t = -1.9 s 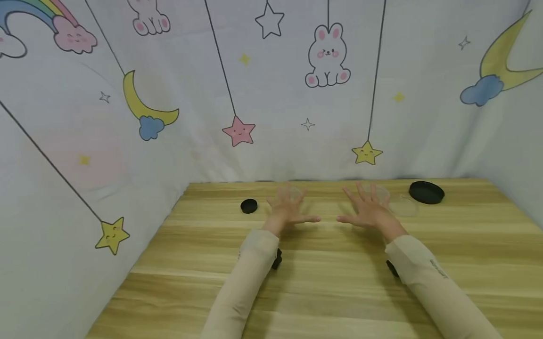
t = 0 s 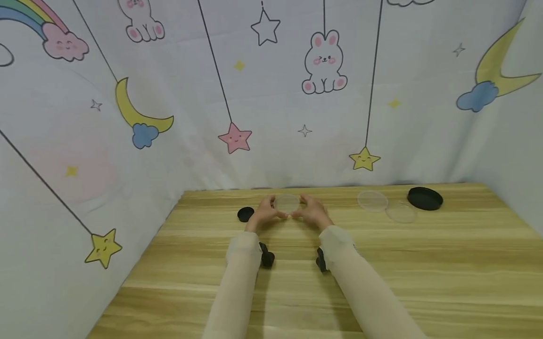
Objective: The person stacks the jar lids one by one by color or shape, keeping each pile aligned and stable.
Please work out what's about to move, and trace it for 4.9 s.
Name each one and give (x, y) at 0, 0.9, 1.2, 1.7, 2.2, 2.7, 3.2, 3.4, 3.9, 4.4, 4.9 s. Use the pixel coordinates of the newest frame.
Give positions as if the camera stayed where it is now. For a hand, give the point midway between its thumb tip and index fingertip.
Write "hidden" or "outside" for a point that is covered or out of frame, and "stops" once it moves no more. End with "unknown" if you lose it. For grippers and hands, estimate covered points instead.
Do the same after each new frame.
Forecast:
translucent round plastic lid: (287, 203) (290, 204) (292, 205) (297, 204) (297, 208) (301, 222) (297, 231) (295, 237) (295, 245) stops
left hand: (280, 205) (280, 211) (285, 209) (285, 206) (284, 210) (286, 226) (284, 233) (283, 237) (282, 245) (282, 250) (284, 249)
right hand: (292, 202) (295, 202) (296, 203) (300, 201) (302, 204) (304, 219) (303, 228) (302, 234) (301, 241) (302, 246) (303, 247)

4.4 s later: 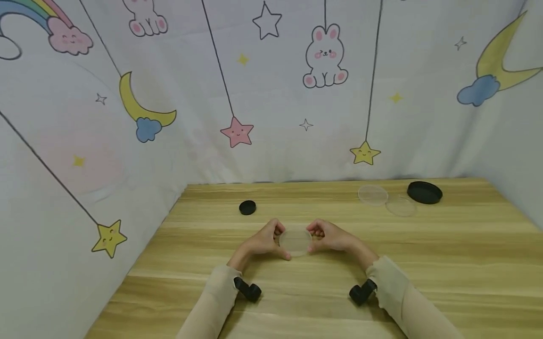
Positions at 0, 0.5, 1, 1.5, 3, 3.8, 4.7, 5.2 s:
translucent round plastic lid: (372, 194) (372, 194) (372, 194) (372, 194) (370, 194) (358, 190) (355, 174) (346, 174)
left hand: (283, 242) (284, 241) (287, 228) (315, 196) (360, 198) (349, 191) (345, 174) (336, 173)
right hand: (302, 238) (303, 239) (302, 229) (317, 199) (373, 184) (362, 182) (360, 171) (352, 171)

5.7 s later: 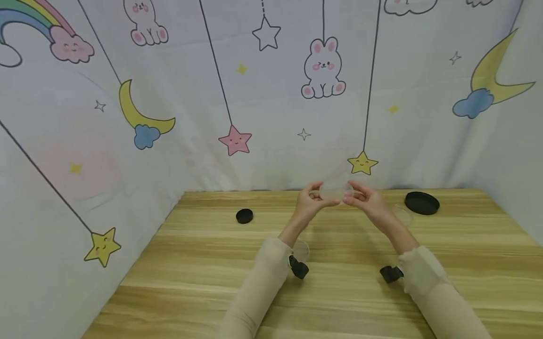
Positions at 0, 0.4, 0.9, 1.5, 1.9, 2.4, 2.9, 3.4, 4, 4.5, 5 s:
translucent round plastic lid: (336, 191) (323, 197) (314, 204) (306, 213) (302, 220) (296, 231) (293, 245) stops
left hand: (325, 189) (313, 195) (302, 203) (296, 214) (292, 220) (287, 229) (283, 243) (282, 248) (282, 250) (283, 248) (283, 238)
right hand: (340, 187) (327, 193) (316, 202) (308, 212) (304, 218) (298, 227) (295, 240) (294, 244) (295, 245) (295, 244) (295, 237)

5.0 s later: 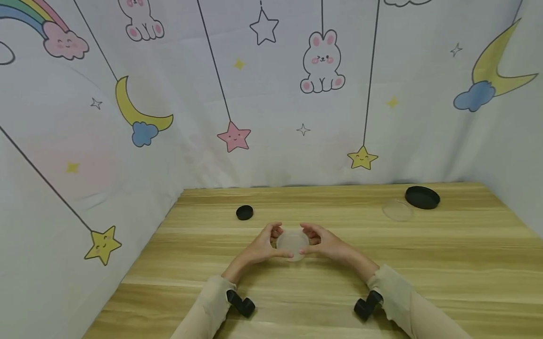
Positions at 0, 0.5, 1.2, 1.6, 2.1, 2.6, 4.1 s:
left hand: (283, 234) (297, 215) (347, 194) (355, 192) (373, 201) (374, 201) (379, 214)
right hand: (295, 233) (308, 209) (382, 175) (406, 184) (406, 200) (403, 207) (396, 211)

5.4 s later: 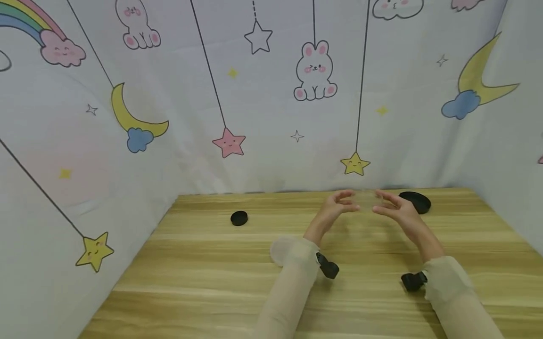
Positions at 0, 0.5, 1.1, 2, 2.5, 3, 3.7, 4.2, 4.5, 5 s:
clear round plastic lid: (367, 201) (340, 199) (298, 211) (287, 246) stops
left hand: (351, 198) (323, 198) (286, 209) (274, 243) (274, 247) (274, 247) (275, 241) (286, 223) (304, 207) (347, 196)
right hand: (368, 197) (341, 195) (301, 210) (289, 241) (289, 244) (289, 243) (288, 239) (298, 225) (312, 212) (361, 193)

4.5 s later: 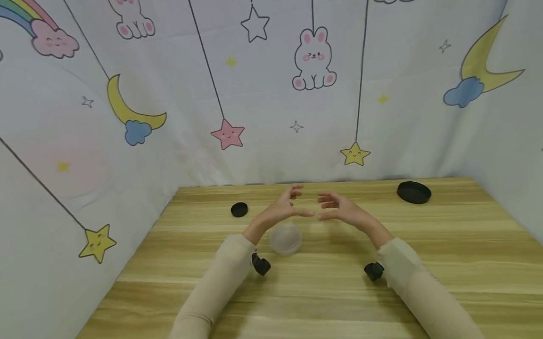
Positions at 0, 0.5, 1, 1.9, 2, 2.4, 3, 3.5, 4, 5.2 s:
large black jar lid: (414, 192) (414, 192) (414, 192) (413, 191) (412, 191) (408, 192) (407, 195) (402, 192) (396, 191) (374, 217)
left hand: (303, 198) (346, 187) (384, 191) (393, 199) (393, 198) (394, 198) (390, 199) (384, 194) (378, 192) (358, 216)
right hand: (311, 203) (360, 183) (411, 179) (418, 189) (416, 190) (412, 196) (407, 196) (403, 193) (397, 193) (373, 217)

